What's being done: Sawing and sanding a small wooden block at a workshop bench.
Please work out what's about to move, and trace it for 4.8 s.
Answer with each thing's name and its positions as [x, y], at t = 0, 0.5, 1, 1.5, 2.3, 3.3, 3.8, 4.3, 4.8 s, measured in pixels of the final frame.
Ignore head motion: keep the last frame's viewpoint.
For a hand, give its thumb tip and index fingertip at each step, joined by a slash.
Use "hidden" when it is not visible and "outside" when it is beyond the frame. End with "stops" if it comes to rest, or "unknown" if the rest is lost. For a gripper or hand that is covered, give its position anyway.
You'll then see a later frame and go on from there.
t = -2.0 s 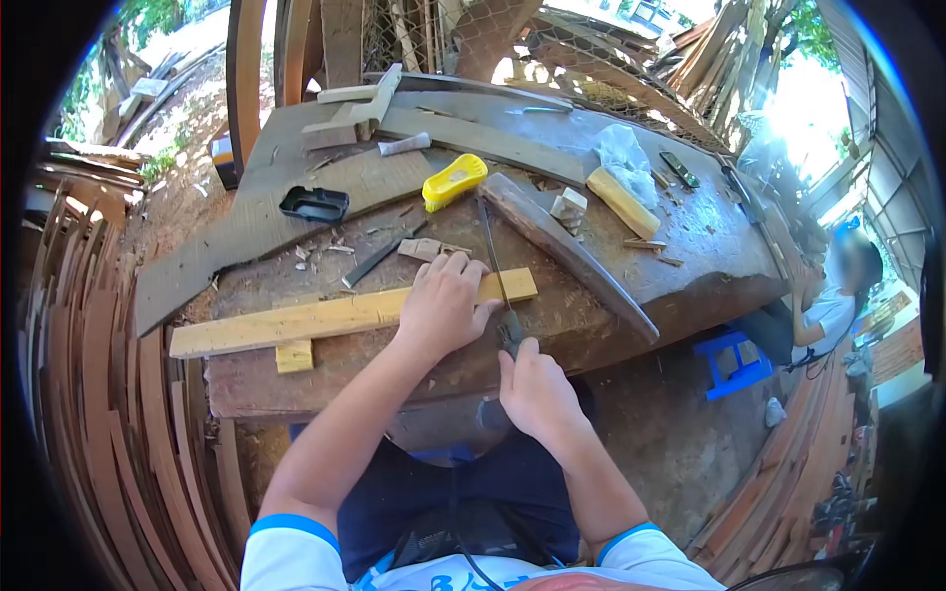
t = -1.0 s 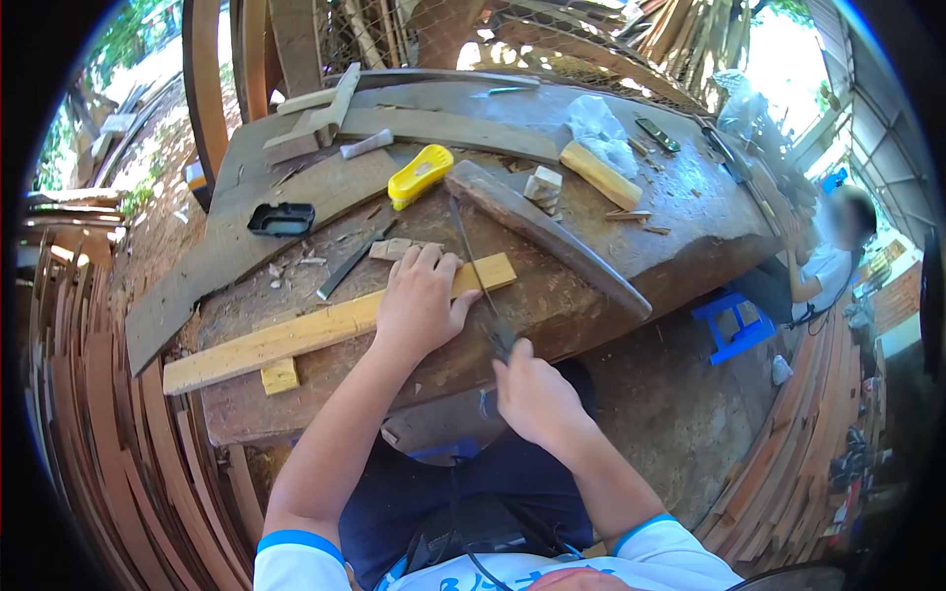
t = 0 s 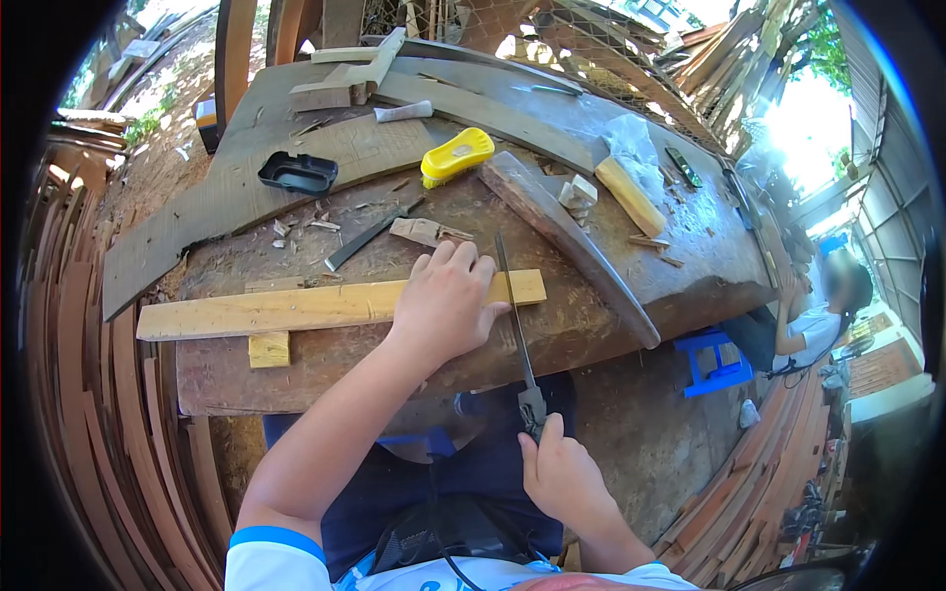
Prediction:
hand saw with dark handle: [528, 377] [530, 379] [518, 359] [514, 354] [510, 328] [504, 307] [501, 306] [507, 310] [515, 337]
left hand: [496, 307]/[482, 277] [496, 301]/[481, 272] [488, 288]/[471, 261] [483, 287]/[466, 258] [483, 283]/[469, 256] [481, 280]/[469, 254] [483, 277]/[464, 254] [478, 278]/[464, 256] [473, 275]/[456, 258]
right hand: [520, 441]/[546, 438] [523, 442]/[547, 439] [515, 421]/[539, 418] [511, 412]/[534, 413] [508, 376]/[531, 380] [501, 352]/[524, 357] [501, 345]/[523, 347] [502, 351]/[527, 352] [510, 384]/[533, 379]

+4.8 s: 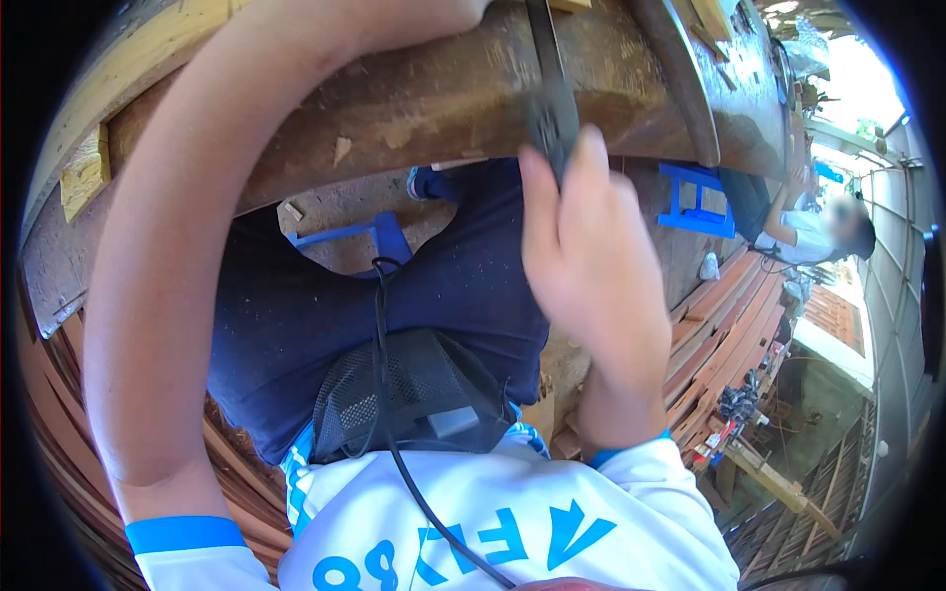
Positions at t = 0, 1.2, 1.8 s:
hand saw with dark handle: [551, 89] [564, 37] [559, 70]
right hand: [531, 163]/[564, 164] [552, 102]/[571, 110] [540, 149]/[570, 157]

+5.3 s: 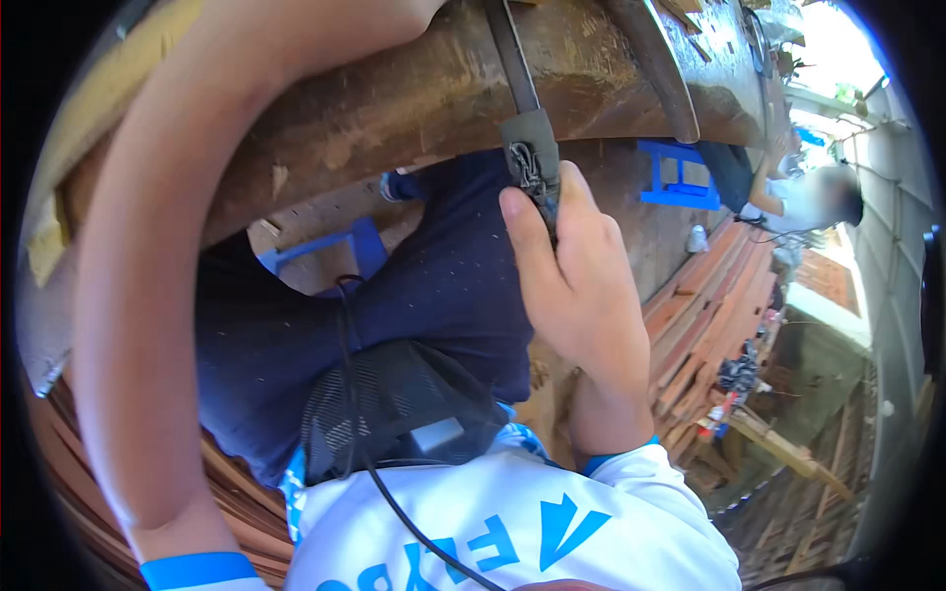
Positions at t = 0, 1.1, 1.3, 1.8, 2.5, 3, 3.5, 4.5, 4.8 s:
hand saw with dark handle: [528, 118] [496, 131] [486, 25] [480, 53] [468, 46] [501, 107] [529, 97] [499, 78] [496, 64]
right hand: [509, 206]/[525, 200] [479, 258]/[514, 149] [461, 174]/[498, 66] [458, 201]/[488, 90] [459, 142]/[478, 32] [479, 225]/[502, 116] [513, 197]/[532, 96] [508, 151]/[527, 65] [497, 128]/[532, 30]

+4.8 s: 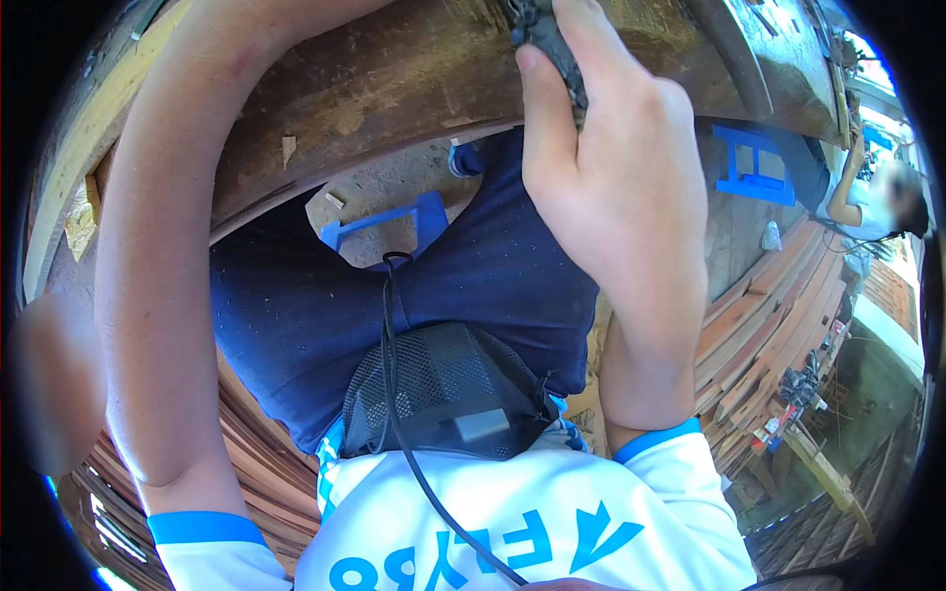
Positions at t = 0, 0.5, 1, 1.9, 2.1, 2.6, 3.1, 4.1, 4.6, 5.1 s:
hand saw with dark handle: [535, 21] [551, 69] outside [553, 75] [569, 43] [588, 156] outside [573, 75] outside [562, 29]
right hand: [544, 91]/outside [560, 166]/[572, 62] [558, 123]/[568, 29] [552, 193]/[569, 95] [574, 159]/[583, 69] [579, 267]/[593, 176] [535, 82]/[569, 92] [564, 140]/[592, 133] [548, 70]/[582, 77] [562, 116]/[590, 124]

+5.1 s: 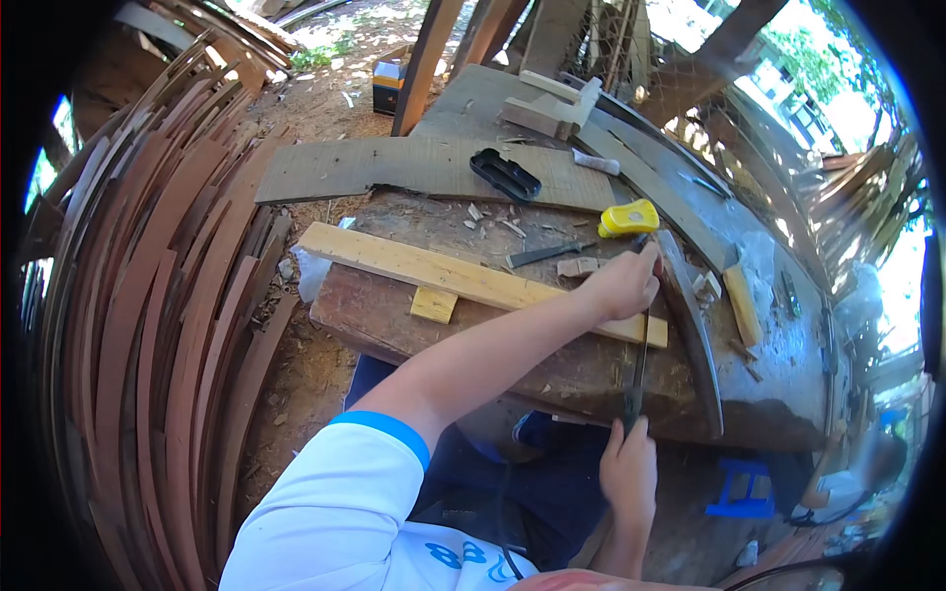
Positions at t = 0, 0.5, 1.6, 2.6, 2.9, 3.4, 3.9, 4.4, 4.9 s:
hand saw with dark handle: [636, 384] [636, 406] [621, 377] [630, 354] [622, 356] [609, 373] [600, 397] [627, 356] [618, 361]
left hand: [651, 277]/[652, 266] [659, 294]/[659, 281] [632, 288]/[630, 288] [628, 269]/[624, 270] [625, 268]/[619, 269] [617, 269]/[612, 270] [614, 268]/[603, 267] [622, 277]/[601, 278] [618, 276]/[597, 278]
right hand: [618, 424]/[627, 432] [616, 441]/[624, 449] [590, 418]/[602, 428] [598, 396]/[607, 403] [592, 398]/[605, 405] [583, 414]/[593, 423] [575, 427]/[586, 434] [593, 401]/[603, 408] [587, 404]/[598, 412]

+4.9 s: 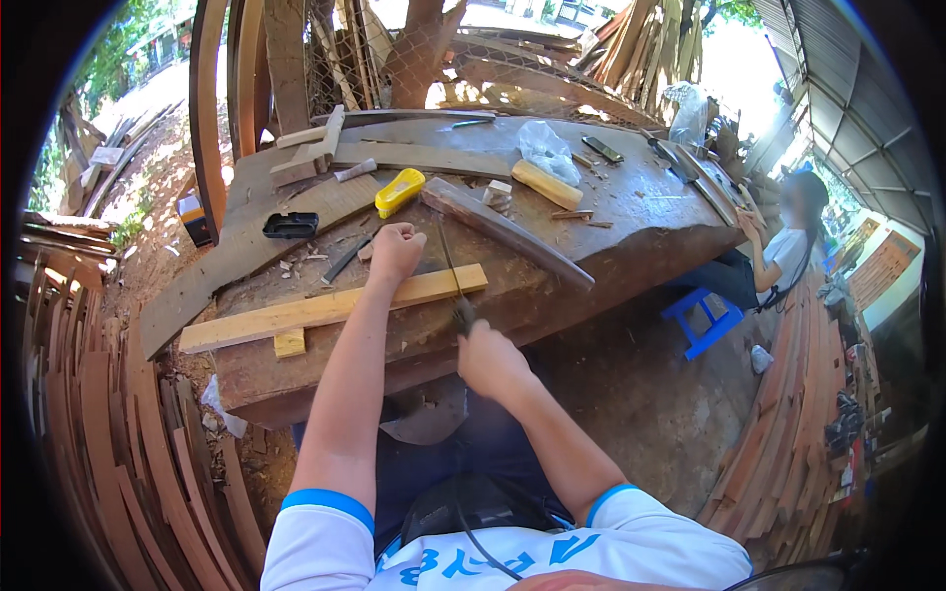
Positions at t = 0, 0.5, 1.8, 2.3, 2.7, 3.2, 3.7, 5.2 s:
hand saw with dark handle: [460, 295] [466, 328] [465, 294] [464, 287] [463, 290] [474, 323] [465, 295] [476, 329]
left hand: [419, 239]/[405, 252] [417, 241]/[404, 253] [432, 241]/[423, 251] [427, 242]/[417, 253] [429, 242]/[419, 250] [427, 236]/[420, 248] [429, 236]/[422, 235] [423, 242]/[419, 212]
right hand: [460, 344]/[478, 344] [467, 366]/[484, 367] [467, 337]/[488, 336] [465, 335]/[482, 333] [466, 337]/[484, 335] [476, 367]/[494, 363] [474, 343]/[493, 347] [475, 369]/[494, 366]

